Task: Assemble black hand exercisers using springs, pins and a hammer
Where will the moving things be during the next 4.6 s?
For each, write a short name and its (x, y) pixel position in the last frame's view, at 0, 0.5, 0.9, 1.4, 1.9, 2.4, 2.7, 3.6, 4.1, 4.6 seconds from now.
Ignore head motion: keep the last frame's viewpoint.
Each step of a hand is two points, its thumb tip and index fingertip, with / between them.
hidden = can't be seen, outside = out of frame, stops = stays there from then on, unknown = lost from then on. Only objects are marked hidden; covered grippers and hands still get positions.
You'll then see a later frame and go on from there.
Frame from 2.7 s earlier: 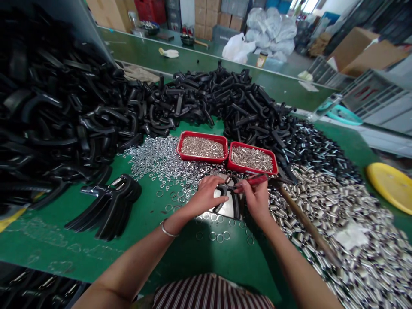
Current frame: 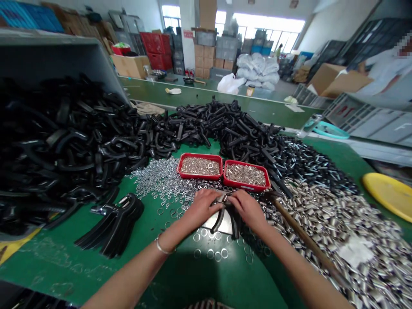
left hand: (221, 201)/(221, 193) (195, 163)/(196, 165) (198, 163)/(199, 165) (228, 204)/(224, 203) (226, 208)/(228, 206) (220, 205)/(222, 203) (220, 206)/(222, 203) (220, 206)/(222, 203) (228, 224)/(229, 221) (222, 205)/(223, 207)
right hand: (228, 196)/(229, 199) (204, 169)/(204, 168) (206, 166)/(206, 166) (223, 176)/(223, 178) (232, 206)/(231, 208) (228, 205)/(229, 206) (230, 203)/(228, 206) (229, 205)/(227, 208) (241, 218)/(238, 210) (270, 214)/(270, 204)

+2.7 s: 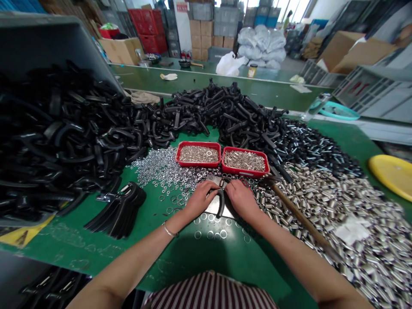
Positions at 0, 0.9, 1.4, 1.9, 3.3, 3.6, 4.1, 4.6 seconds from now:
wooden-handled hammer: (300, 217) (300, 217) (300, 217) (300, 217) (265, 220) (271, 231) (273, 229) (279, 220)
black hand exerciser: (223, 195) (222, 194) (227, 196) (228, 195) (228, 199) stops
left hand: (218, 192)/(220, 189) (218, 192)/(220, 189) (225, 208)/(226, 205) (219, 191)/(221, 193) (226, 179)/(227, 182) (232, 180)/(233, 183) (236, 181)/(235, 183) (235, 188)/(233, 182)
right hand: (228, 190)/(226, 192) (227, 191)/(225, 194) (237, 202)/(235, 195) (268, 198)/(267, 189) (254, 205)/(256, 214) (265, 212)/(261, 215) (268, 209)/(263, 212) (266, 203)/(265, 209)

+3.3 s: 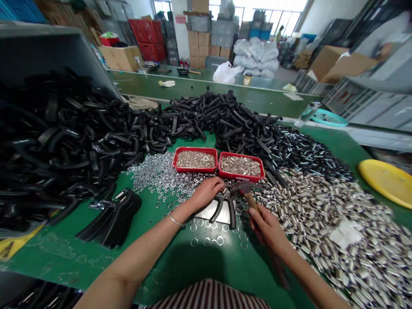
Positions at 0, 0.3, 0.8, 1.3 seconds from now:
wooden-handled hammer: (261, 225) (267, 235) (269, 233) (274, 224)
left hand: (223, 184)/(224, 187) (228, 185)/(229, 187) (232, 186)/(231, 188) (231, 193)/(229, 186)
right hand: (250, 209)/(253, 219) (261, 216)/(257, 219) (263, 213)/(259, 216) (262, 207)/(260, 214)

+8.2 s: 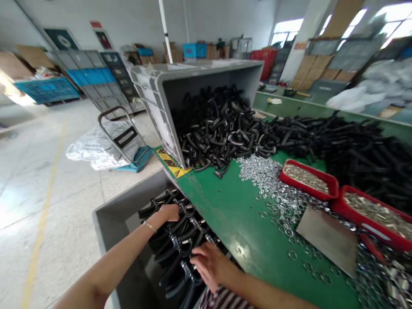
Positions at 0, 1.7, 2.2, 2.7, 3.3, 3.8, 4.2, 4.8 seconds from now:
black exerciser handle: hidden (280, 201) (286, 188) (297, 206) (295, 208) (299, 216) (317, 219) (338, 236)
metal spring: hidden hidden hidden (343, 246) (353, 253) (349, 255) (361, 257) (368, 245)
right hand: (198, 266)/(193, 262) outside outside (353, 242)/(351, 252) (368, 257)/(357, 253) (360, 258)/(349, 253) (372, 259)/(361, 257) (390, 250)/(377, 251)

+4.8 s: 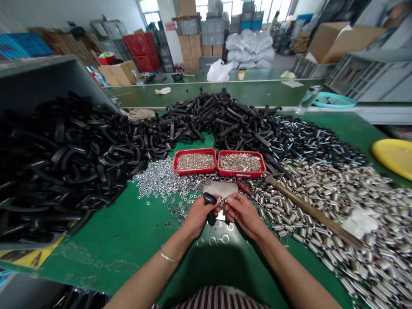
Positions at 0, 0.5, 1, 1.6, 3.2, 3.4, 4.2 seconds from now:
black exerciser handle: (210, 207) (212, 212) (209, 198) (224, 202) (216, 201) (217, 202) (220, 205)
metal spring: (223, 203) (222, 205) (235, 192) (230, 190) (210, 187) (212, 188) (219, 194)
left hand: (221, 201)/(221, 198) (220, 203)/(221, 200) (216, 202)/(214, 188) (227, 207)/(225, 194) (218, 187)/(218, 189) unknown
right hand: (230, 199)/(230, 201) (229, 201)/(229, 205) (234, 193)/(235, 191) (228, 190)/(230, 190) (221, 202)/(219, 195) (239, 199)/(233, 190) (282, 164)/(285, 158)

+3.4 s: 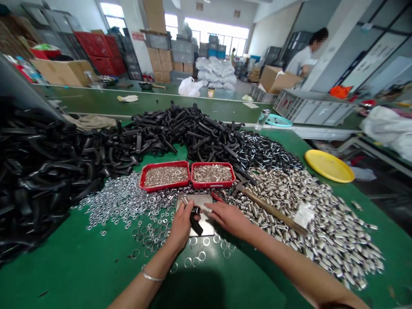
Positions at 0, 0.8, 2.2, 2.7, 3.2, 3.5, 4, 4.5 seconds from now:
metal spring: (185, 203) (192, 208) (184, 205) (187, 210) (198, 207) (203, 205) stops
black adjusting screw: hidden (242, 178) (194, 217) (193, 222) hidden hidden hidden hidden
right hand: (212, 211)/(207, 202) (246, 174)/(249, 168) (193, 220)/(195, 229) (196, 218)/(196, 231) (205, 221)/(208, 226) (236, 213)/(233, 219) (256, 201)/(256, 199) (255, 199)/(259, 199)

